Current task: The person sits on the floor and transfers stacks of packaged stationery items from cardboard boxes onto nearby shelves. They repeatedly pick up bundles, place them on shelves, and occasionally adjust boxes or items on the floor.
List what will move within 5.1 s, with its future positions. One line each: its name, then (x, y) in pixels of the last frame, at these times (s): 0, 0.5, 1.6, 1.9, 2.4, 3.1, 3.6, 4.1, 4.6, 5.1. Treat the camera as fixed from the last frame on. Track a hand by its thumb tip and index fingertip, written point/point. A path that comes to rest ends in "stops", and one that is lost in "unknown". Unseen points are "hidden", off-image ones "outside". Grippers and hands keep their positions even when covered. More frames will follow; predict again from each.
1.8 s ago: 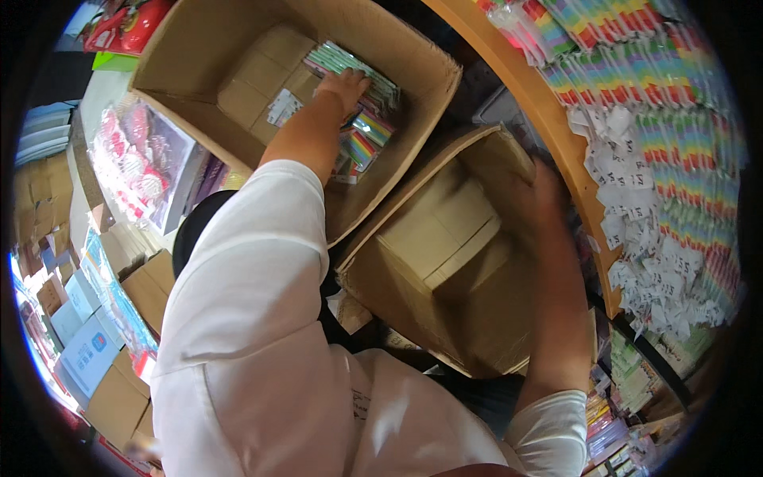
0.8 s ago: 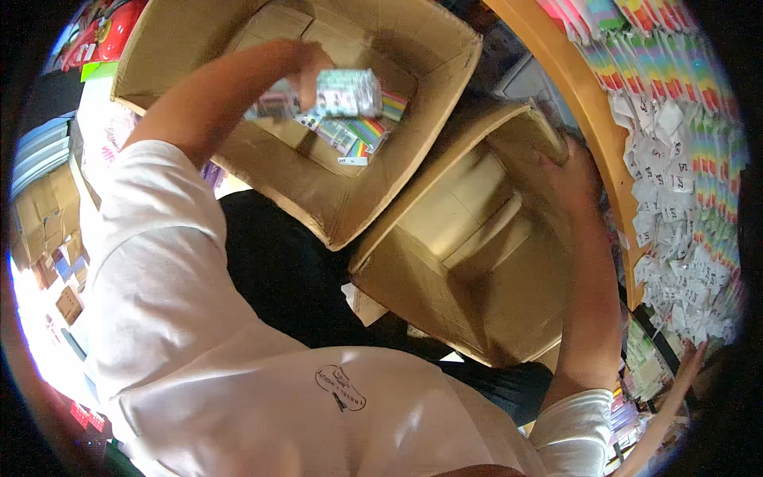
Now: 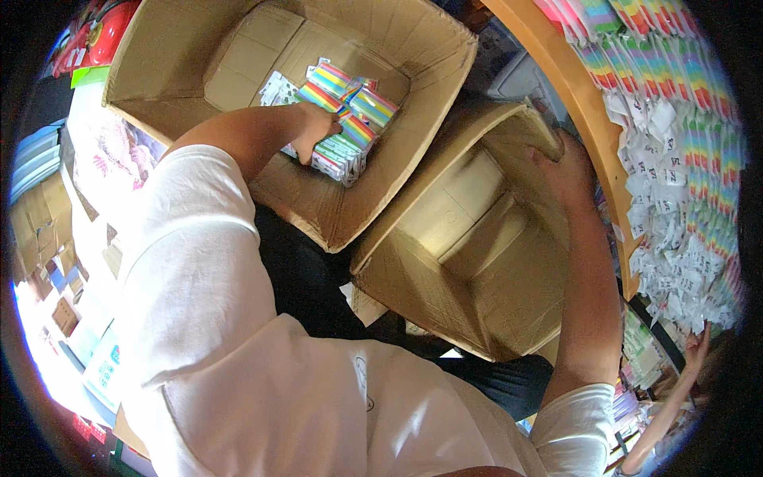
bundle of stationery packs with dotted backs: (324, 149) (331, 88) (533, 165) (534, 163) (535, 160) (533, 156) (531, 153) (529, 153) (526, 143) (533, 146)
bundle of rainbow stationery packs: (352, 101) (352, 101) (355, 119) (351, 117) (342, 122) (332, 123) (336, 128) (356, 103) (360, 123) (370, 122)
left hand: (302, 159)/(335, 130) (308, 132)/(333, 69) (322, 116)/(362, 77) (320, 118)/(349, 82) (303, 115)/(334, 95) (278, 126)/(309, 106) (297, 143)/(319, 120) (361, 104)/(356, 100) (365, 127)/(359, 108) (390, 122)/(382, 104)
right hand: (532, 151)/(554, 131) (521, 167)/(548, 124) (531, 217)/(559, 161) (532, 214)/(560, 157) (530, 210)/(558, 154) (528, 205)/(554, 150) (528, 204)/(556, 150) (523, 201)/(556, 149) stops

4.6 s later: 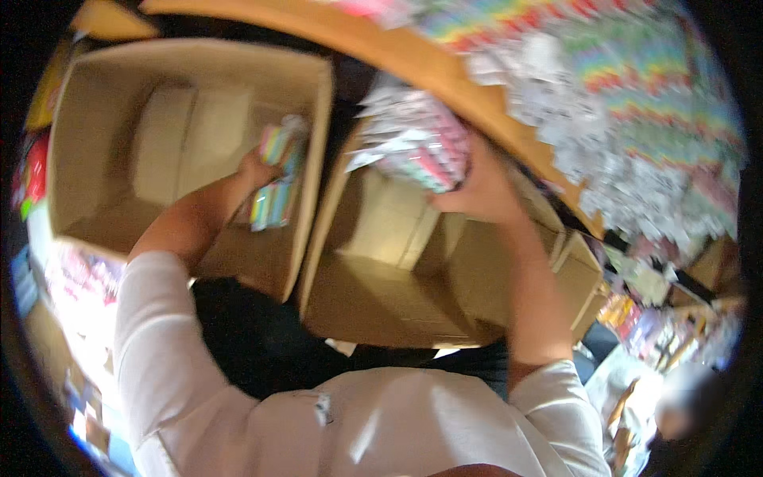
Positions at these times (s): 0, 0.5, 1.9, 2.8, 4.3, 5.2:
bundle of stationery packs with dotted backs: (415, 137) (426, 138) (455, 306) (468, 351) (671, 156) hidden
bundle of rainbow stationery packs: (277, 173) (285, 169) outside (401, 352) (399, 308) (396, 307)
left hand: (283, 174)/(273, 158) (302, 161)/(291, 145) outside/(339, 438) (408, 354)/(419, 318) (405, 299)/(410, 265) (407, 291)/(407, 269)
right hand: (434, 199)/(449, 124) (435, 196)/(451, 123) (461, 331)/(459, 261) (481, 365)/(460, 335) (684, 158)/(682, 140) (469, 358)/(484, 331)

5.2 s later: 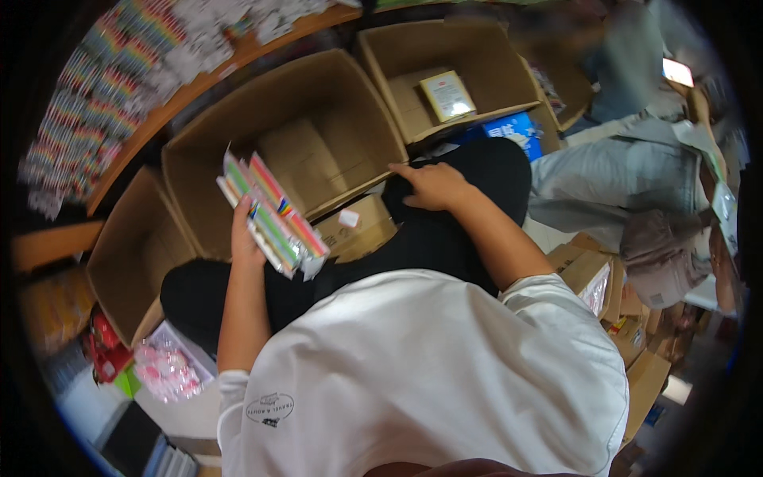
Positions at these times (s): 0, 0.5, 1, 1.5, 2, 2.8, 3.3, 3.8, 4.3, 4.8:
bundle of rainbow stationery packs: (272, 215) (270, 214) (272, 211) (295, 217) (291, 210) (270, 207) (264, 208) (262, 213) (252, 215) (256, 210)
left hand: (244, 198)/(260, 189) (243, 197)/(260, 185) (243, 198)/(260, 184) (278, 201)/(291, 192) (277, 193)/(282, 182) (253, 196)/(271, 184) (267, 205)/(265, 186) (258, 203)/(257, 186) (246, 202)/(245, 191) (249, 202)/(243, 184)
right hand: (410, 202)/(397, 169) (398, 191)/(390, 167) (397, 188)/(394, 166) (405, 186)/(404, 164) (406, 178)/(403, 157) (283, 226)/(280, 207) (287, 241)/(276, 188) (292, 256)/(277, 196) (286, 247)/(288, 211) (292, 264)/(291, 238)

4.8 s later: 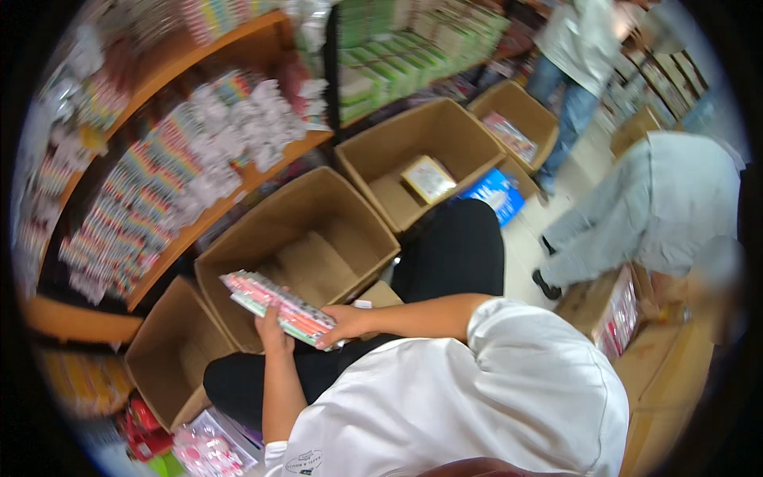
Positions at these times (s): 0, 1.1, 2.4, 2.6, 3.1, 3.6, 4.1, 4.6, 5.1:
bundle of rainbow stationery packs: (280, 308) (270, 313) (281, 281) (298, 209) (271, 63) (244, 87) (255, 76) hidden hidden
left hand: (273, 301)/(267, 288) (271, 303)/(272, 291) (295, 302)/(269, 285) (271, 319)/(250, 293) (233, 365)/(226, 363) (227, 360)/(225, 362) (222, 356)/(220, 357) (221, 343)/(213, 343) (221, 323)/(215, 323)
right hand: (317, 348)/(314, 329) (303, 352)/(304, 322) (307, 304)/(304, 280) (312, 227)/(306, 217) (261, 54)/(268, 58) (234, 64)/(248, 44) (267, 49)/(280, 51) (240, 415)/(207, 411) (274, 445)/(236, 439)

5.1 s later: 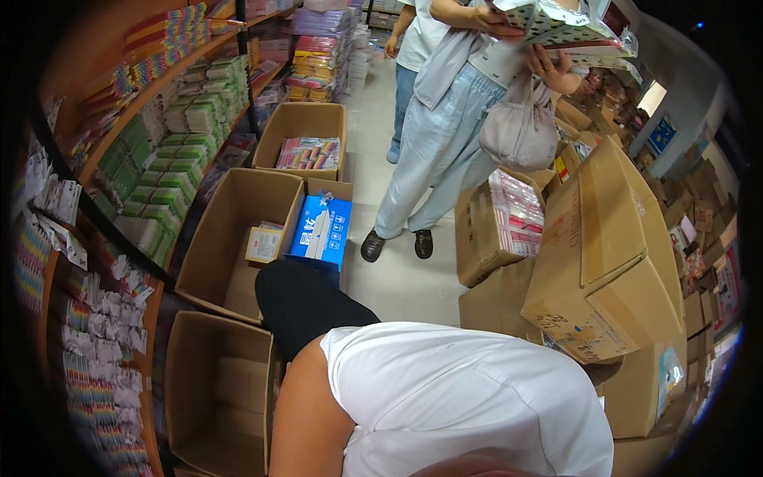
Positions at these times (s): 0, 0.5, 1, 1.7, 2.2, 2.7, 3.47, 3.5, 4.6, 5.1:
large open cardboard box: (221, 391) (221, 391) (221, 391) (221, 391) (221, 391) (229, 395) (223, 388) (220, 390) (218, 389) outside
left hand: (231, 473)/(229, 476) (226, 470)/(230, 476) (226, 469)/(229, 476) (224, 470)/(227, 476) (227, 472)/outside (232, 475)/outside (229, 466)/(227, 470) (225, 468)/(223, 472) outside unknown
right hand: outside outside outside outside outside (286, 391)/(271, 381) (269, 357)/(261, 348) (266, 356)/(258, 347) (287, 379)/(285, 382) outside

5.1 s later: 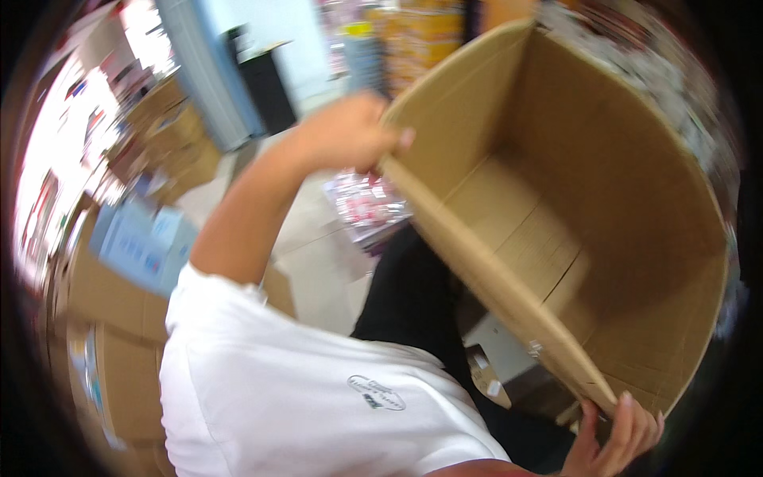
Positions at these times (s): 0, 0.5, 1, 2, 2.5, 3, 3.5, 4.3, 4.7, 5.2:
large open cardboard box: (554, 221) (178, 93) (207, 161) stops
worn open cardboard box: (467, 197) (467, 197) (467, 197) (481, 215) (479, 235) (477, 206) (169, 99) (272, 137) stops
left hand: (408, 143)/(388, 153) (92, 75)/(81, 73) (375, 231)/(368, 228) (454, 198)/(448, 207) (435, 240)/(431, 248) (378, 227)/(374, 237) (168, 183)/(164, 164) (475, 259)/(489, 252) (469, 254)/(480, 248) (462, 254)/(477, 246)
right hand: (592, 400)/(623, 388) (407, 264)/(401, 232) (553, 366)/(557, 357) (543, 408)/(556, 384) (500, 356)/(517, 346) (503, 294)/(515, 280) (419, 302)/(411, 283) (482, 370)/(480, 373) (469, 374)/(467, 367) (479, 366)/(480, 366)

